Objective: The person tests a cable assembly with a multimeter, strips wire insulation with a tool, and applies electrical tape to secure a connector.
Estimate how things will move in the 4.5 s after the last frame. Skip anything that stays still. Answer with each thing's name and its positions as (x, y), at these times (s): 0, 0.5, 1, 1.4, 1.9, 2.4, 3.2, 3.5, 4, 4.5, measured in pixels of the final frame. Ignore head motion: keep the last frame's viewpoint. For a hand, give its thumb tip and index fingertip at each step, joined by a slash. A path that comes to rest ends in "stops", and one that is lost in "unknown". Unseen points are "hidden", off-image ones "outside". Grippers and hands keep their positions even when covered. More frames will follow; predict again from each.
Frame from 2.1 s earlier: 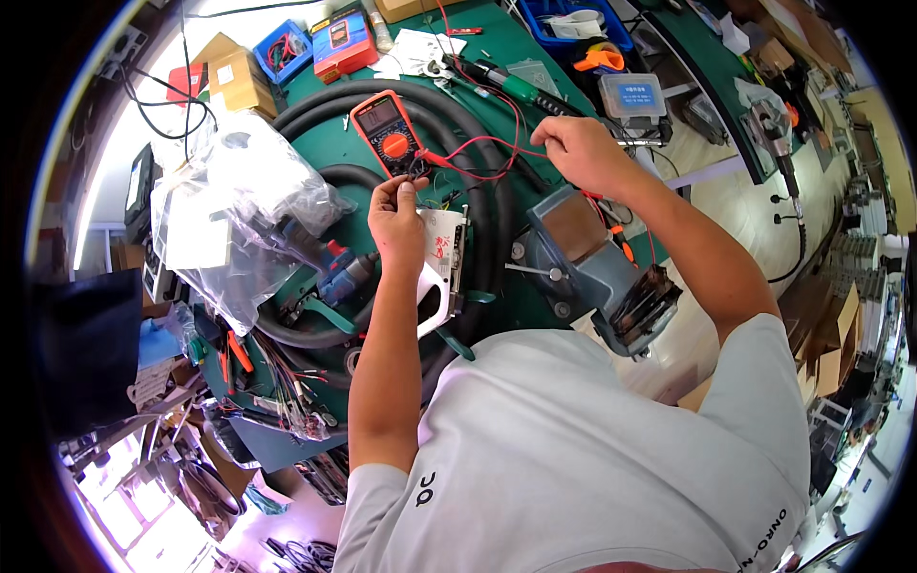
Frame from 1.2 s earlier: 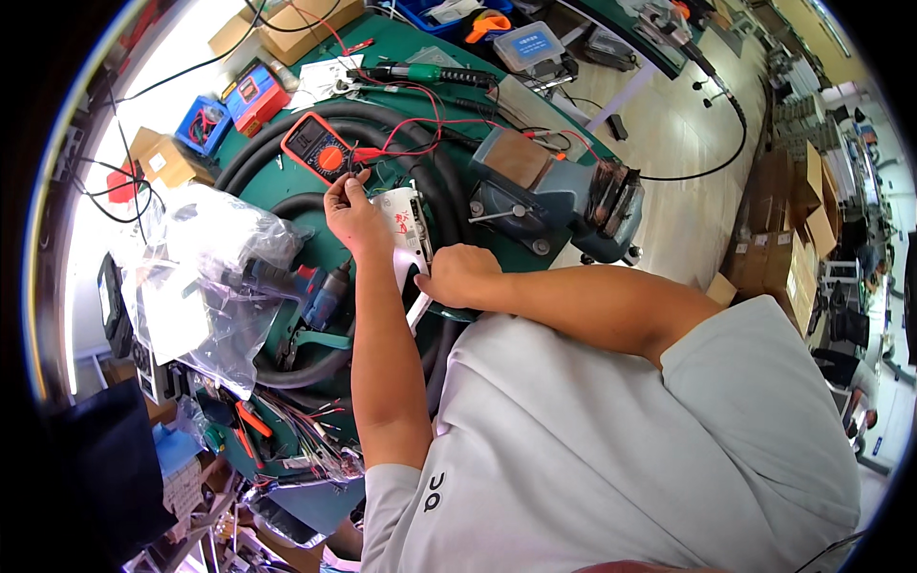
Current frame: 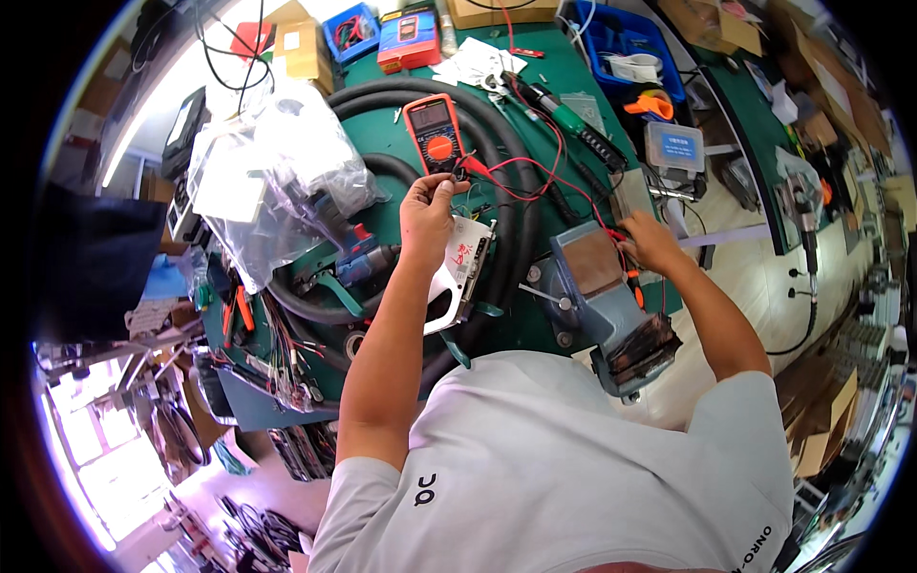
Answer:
red and black multimeter test probes: (616, 235) (621, 238) (620, 243) (655, 178) (507, 165) (524, 169) (513, 182) (510, 185) (504, 189) (502, 193)
left hand: (448, 179)/(451, 177) (455, 173)/(458, 171) (454, 173)/(459, 172) (458, 173)/(460, 171) (462, 191)/(478, 169) (473, 183)/(484, 167) (479, 178)/(498, 171) (471, 172)/(498, 175) (470, 180)/(495, 178) (469, 182)/(494, 178)
right hand: (624, 246)/(623, 225) (626, 245)/(629, 233) (625, 250)/(628, 238) (653, 191)/(651, 196) (514, 180)/(518, 189) (527, 182)/(527, 189) (517, 193)/(524, 196) (516, 195)/(523, 199) (512, 200)/(536, 218) (509, 201)/(537, 221)

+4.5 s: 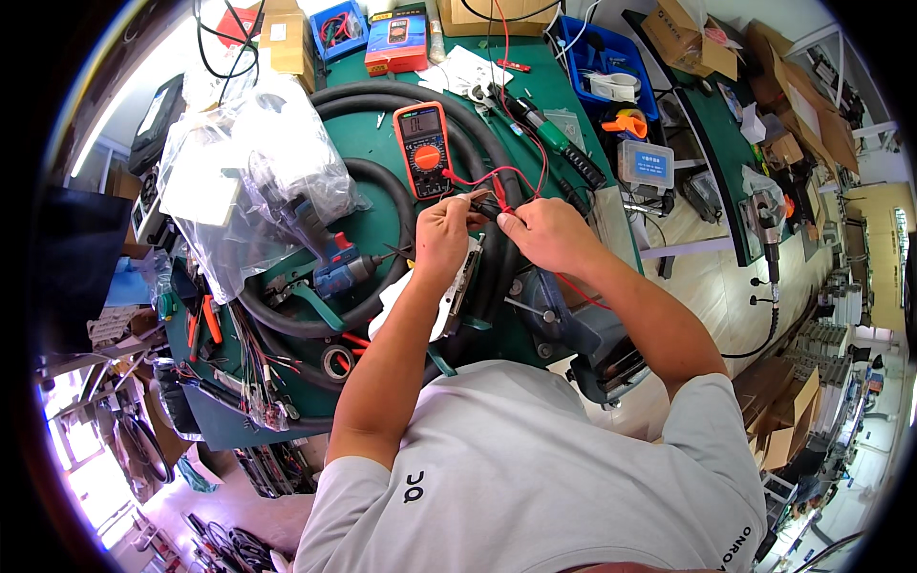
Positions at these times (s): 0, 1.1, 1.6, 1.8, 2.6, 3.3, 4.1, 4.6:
red and black multimeter test probes: (496, 211) (571, 182) (512, 208) (508, 207) (505, 209) stops
left hand: (461, 197)/(485, 194) (448, 181)/(471, 186) (472, 200)/(478, 188) (476, 202)/(481, 192) (478, 207)/(489, 197) (477, 194)/(489, 199) (460, 188)/(491, 196) (460, 189)/(491, 197)
right hand: (503, 219)/(527, 239) (568, 193)/(571, 215) (512, 215)/(534, 227) (511, 218)/(534, 228) (507, 218)/(526, 229) (507, 222)/(526, 236) stops

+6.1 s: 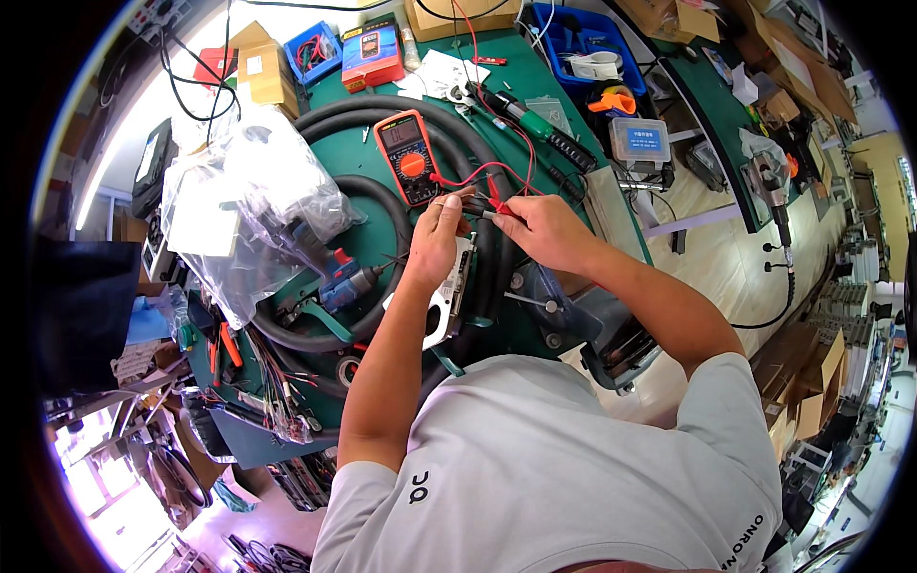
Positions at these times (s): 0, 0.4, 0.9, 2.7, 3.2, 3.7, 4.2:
red and black multimeter test probes: (497, 211) (495, 211) (490, 211) (490, 209) (490, 208) (605, 174) (605, 202)
left hand: (457, 198)/(472, 190) (448, 194)/(475, 189) (449, 195)/(479, 190) (449, 193)/(479, 192) (449, 193)/(479, 190) (425, 200)/(424, 190) (401, 214)/(383, 216)
right hand: (496, 220)/(516, 225) (496, 222)/(512, 226) (491, 224)/(511, 230) (491, 221)/(512, 231) (492, 221)/(512, 229) (597, 175)/(609, 184) (480, 35)/outside

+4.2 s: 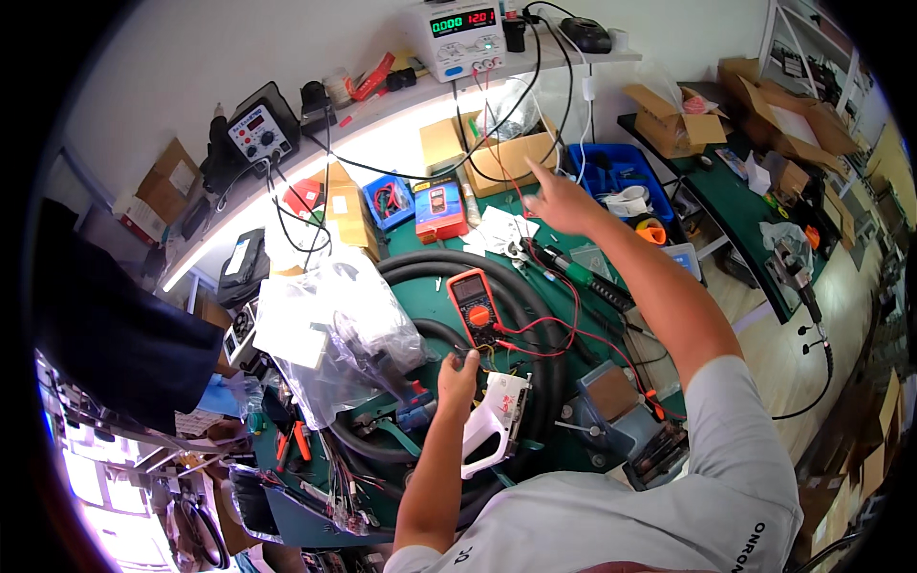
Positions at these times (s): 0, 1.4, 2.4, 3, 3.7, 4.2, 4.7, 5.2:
thick black cable with exposed coloured wires: hidden hidden (302, 508) (302, 508) (322, 495) (280, 507) stops
left hand: (469, 355)/(453, 356) (482, 418)/(474, 401) (412, 534)/(408, 522) (368, 568)/(367, 559) (283, 479)/(288, 481) (249, 486)/(249, 483) (247, 497)/(247, 491) (253, 505)/(252, 498)
right hand: (525, 204)/(530, 164) (519, 262)/(510, 238) (570, 502)/(556, 474) (529, 537)/(517, 516) (422, 511)/(423, 493) (295, 501)/(283, 487) (254, 486)/(257, 481) (266, 480)/(266, 475)

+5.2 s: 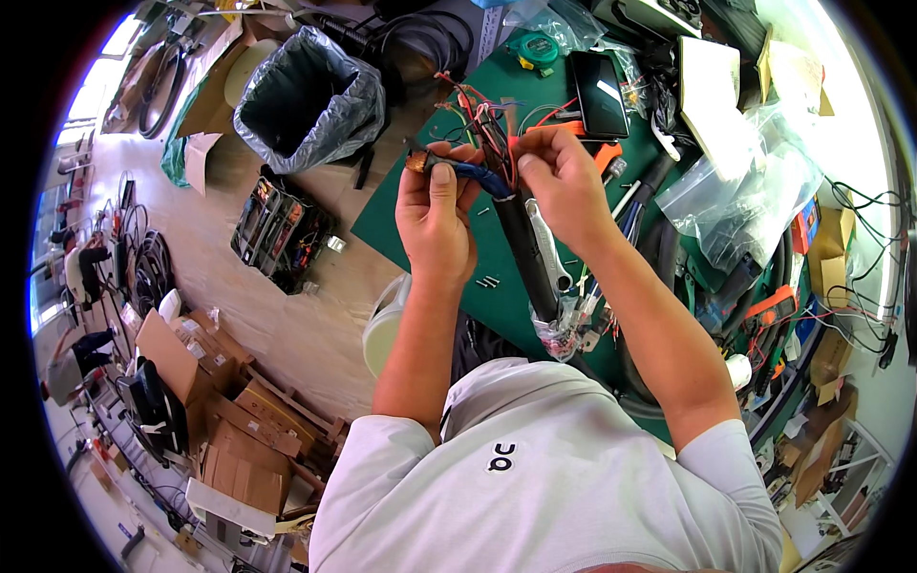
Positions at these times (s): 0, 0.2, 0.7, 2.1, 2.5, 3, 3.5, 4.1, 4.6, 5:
thick black cable with exposed coloured wires: (514, 222) (510, 219) (518, 222) (585, 274) (589, 269) (585, 251) (576, 226) (580, 221) (588, 224) (578, 223)
left hand: (438, 164)/(442, 145) (440, 163)/(447, 143) (428, 141)/(460, 130) (543, 144)/(540, 111) (532, 129)/(540, 112) (521, 114)/(545, 107) (517, 104)/(536, 99) (521, 102)/(539, 101) (535, 101)/(548, 100) (533, 102)/(545, 102)
right hand: (518, 157)/(520, 145) (509, 179)/(511, 130) (491, 189)/(544, 115) (576, 210)/(628, 155) (598, 204)/(612, 198) (561, 190)/(548, 182) (615, 135)/(595, 152) (613, 122)/(620, 152) (616, 115)/(626, 120) (637, 91)/(647, 118)

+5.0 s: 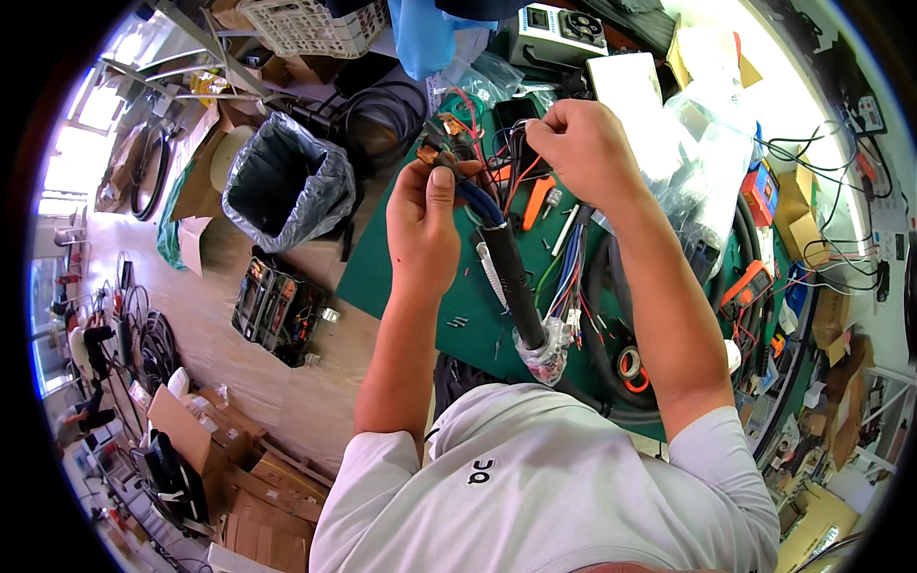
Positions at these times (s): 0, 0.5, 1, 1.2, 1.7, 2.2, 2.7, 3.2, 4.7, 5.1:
thick black cable with exposed coloured wires: (503, 251) (507, 250) (504, 254) (506, 253) (497, 253) (485, 246) (477, 259) stops
left hand: (441, 163)/(456, 159) (448, 159)/(461, 158) (442, 162)/(456, 163) (443, 161)/(457, 159) (434, 161)/(447, 161) (439, 170)/(442, 167) (456, 211)/(453, 184) (467, 190)/(468, 182) (448, 206)/(448, 201) (422, 227)/(415, 200)
right hand: (528, 128)/(547, 147) (573, 178)/(570, 189) (570, 160)/(560, 155) (592, 188)/(582, 184) (559, 194)/(543, 204) (528, 180)/(519, 194) (504, 189)/(498, 203) (496, 185)/(490, 197) (487, 228)/(489, 234) (546, 317)/(545, 311)

